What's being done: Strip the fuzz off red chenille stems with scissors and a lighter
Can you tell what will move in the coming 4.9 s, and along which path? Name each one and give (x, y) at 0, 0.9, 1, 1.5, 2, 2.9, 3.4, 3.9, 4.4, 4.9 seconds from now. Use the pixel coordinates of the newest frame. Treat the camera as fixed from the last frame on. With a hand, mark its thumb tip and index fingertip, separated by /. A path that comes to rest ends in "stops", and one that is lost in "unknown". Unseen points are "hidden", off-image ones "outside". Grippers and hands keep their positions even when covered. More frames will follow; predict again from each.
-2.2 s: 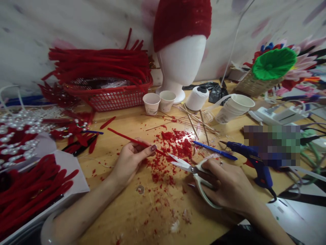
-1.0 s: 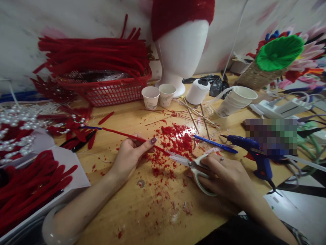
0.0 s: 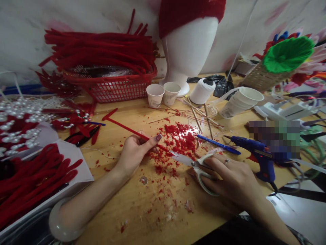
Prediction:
red chenille stem: (139, 134) (138, 135) (139, 136) (137, 135) (141, 135) (104, 133) (91, 127) (97, 130) (79, 116) (122, 131)
white-handled scissors: (196, 165) (194, 164) (195, 164) (194, 164) (199, 159) (204, 158) (217, 170) (234, 162) (257, 151) (194, 151)
left hand: (161, 137)/(152, 144) (160, 137)/(154, 145) (161, 137)/(154, 145) (161, 137)/(152, 145) (160, 136)/(151, 141) (115, 124)/(112, 123) (111, 124)/(115, 125) (140, 139)/(122, 132) (109, 112)/(106, 115) (149, 136)/(140, 132)
right hand: (199, 168)/(205, 168) (197, 169)/(205, 168) (197, 169)/(205, 167) (198, 168)/(204, 168) (201, 166)/(210, 167) (210, 167)/(221, 168) (231, 172)/(217, 182) unknown

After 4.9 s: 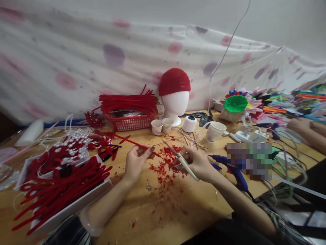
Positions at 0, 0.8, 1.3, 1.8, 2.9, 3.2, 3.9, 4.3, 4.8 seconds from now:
red chenille stem: (140, 146) (145, 152) (146, 154) (147, 154) (148, 154) (149, 155) (148, 155) (146, 158) (146, 157)
white-handled scissors: (181, 159) (188, 164) (186, 175) (184, 176) (184, 177) (185, 176) (189, 172) (185, 174) (183, 174)
left hand: (155, 148)/(149, 148) (160, 158)/(156, 159) (159, 158)/(156, 159) (159, 155)/(156, 158) (160, 156)/(156, 158) (161, 157)/(156, 158) (160, 156)/(155, 158) (160, 158)/(156, 162) (161, 159)/(158, 164)
right hand: (173, 167)/(183, 160) (186, 171)/(194, 169) (187, 178)/(193, 178) (186, 178)/(194, 180) (185, 179)/(192, 179) (186, 179)/(192, 178) (187, 173)/(195, 175) (185, 175)/(192, 176) (186, 172)/(192, 176)

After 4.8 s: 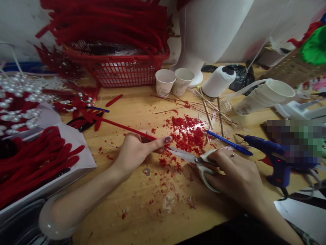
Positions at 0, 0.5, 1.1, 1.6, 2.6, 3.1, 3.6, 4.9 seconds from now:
red chenille stem: (143, 134) (142, 134) (142, 136) (141, 138) (146, 134) (144, 132) (144, 133) (148, 127)
white-handled scissors: (199, 161) (199, 162) (199, 161) (199, 162) (200, 163) (209, 159) (203, 161) (204, 161)
left hand: (167, 139)/(161, 146) (168, 140)/(161, 145) (170, 143)/(161, 143) (170, 146)/(163, 148) (174, 146)/(167, 147) (164, 136)/(161, 136) (170, 139)/(163, 147) (165, 134)/(161, 133)
right hand: (205, 161)/(212, 167) (200, 162)/(211, 168) (201, 162)/(212, 168) (200, 166)/(210, 168) (200, 164)/(212, 170) (207, 163)/(217, 163) (203, 163)/(213, 165) (202, 164)/(217, 169)

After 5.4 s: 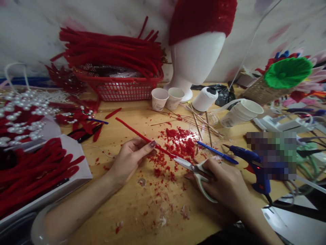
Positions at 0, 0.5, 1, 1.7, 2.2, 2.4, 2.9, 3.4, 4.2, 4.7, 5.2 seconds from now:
red chenille stem: (145, 138) (146, 141) (147, 145) (147, 144) (147, 143) (149, 146) (149, 146) (149, 147) (148, 148) (148, 150) (148, 151)
left hand: (159, 144)/(155, 144) (160, 148)/(156, 145) (164, 152)/(160, 150) (162, 150)/(158, 148) (162, 147)/(156, 148) (164, 151)/(158, 151) (163, 150)/(157, 151) (163, 152)/(156, 150) (163, 152)/(156, 152) (163, 151)/(157, 154) (164, 152)/(157, 158)
right hand: (194, 172)/(208, 178) (195, 170)/(205, 173) (196, 172)/(206, 176) (199, 170)/(210, 178) (202, 173)/(207, 172) (198, 173)/(205, 172) (196, 173)/(207, 176) (196, 175)/(206, 174) (203, 173)/(208, 178) (198, 173)/(203, 170) (193, 171)/(203, 172)

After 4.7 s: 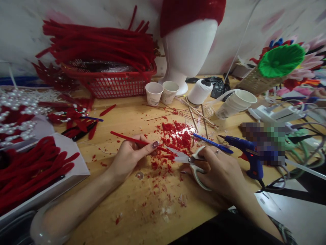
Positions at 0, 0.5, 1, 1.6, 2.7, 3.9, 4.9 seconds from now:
red chenille stem: (144, 144) (144, 145) (144, 142) (143, 144) (126, 136) (125, 134) (139, 135)
white-handled scissors: (192, 160) (190, 161) (191, 159) (191, 162) (212, 159) (189, 162) (193, 156)
left hand: (158, 144)/(152, 148) (160, 145)/(153, 151) (157, 143)/(152, 146) (158, 144)/(150, 148) (142, 129)/(136, 133) (139, 133)/(137, 131) (146, 136)/(141, 133)
right hand: (194, 163)/(199, 161) (189, 163)/(199, 162) (190, 163)/(199, 161) (192, 164)/(201, 166) (210, 166)/(218, 161) (201, 169)/(200, 165) (197, 165)/(200, 160)

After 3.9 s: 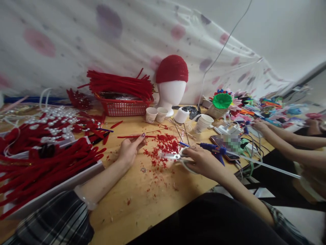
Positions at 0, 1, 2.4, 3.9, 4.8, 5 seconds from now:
red chenille stem: (137, 137) (146, 137) (151, 140) stops
left hand: (147, 135)/(143, 136) (151, 137)/(147, 137) (153, 140)/(148, 139) (157, 142)/(153, 140) (156, 142)/(150, 141) (155, 142)/(150, 141)
right hand: (186, 160)/(185, 158) (184, 159)/(185, 155) (179, 162)/(185, 162) (179, 166)/(185, 164) (180, 163)/(186, 164) (182, 162)/(187, 160)

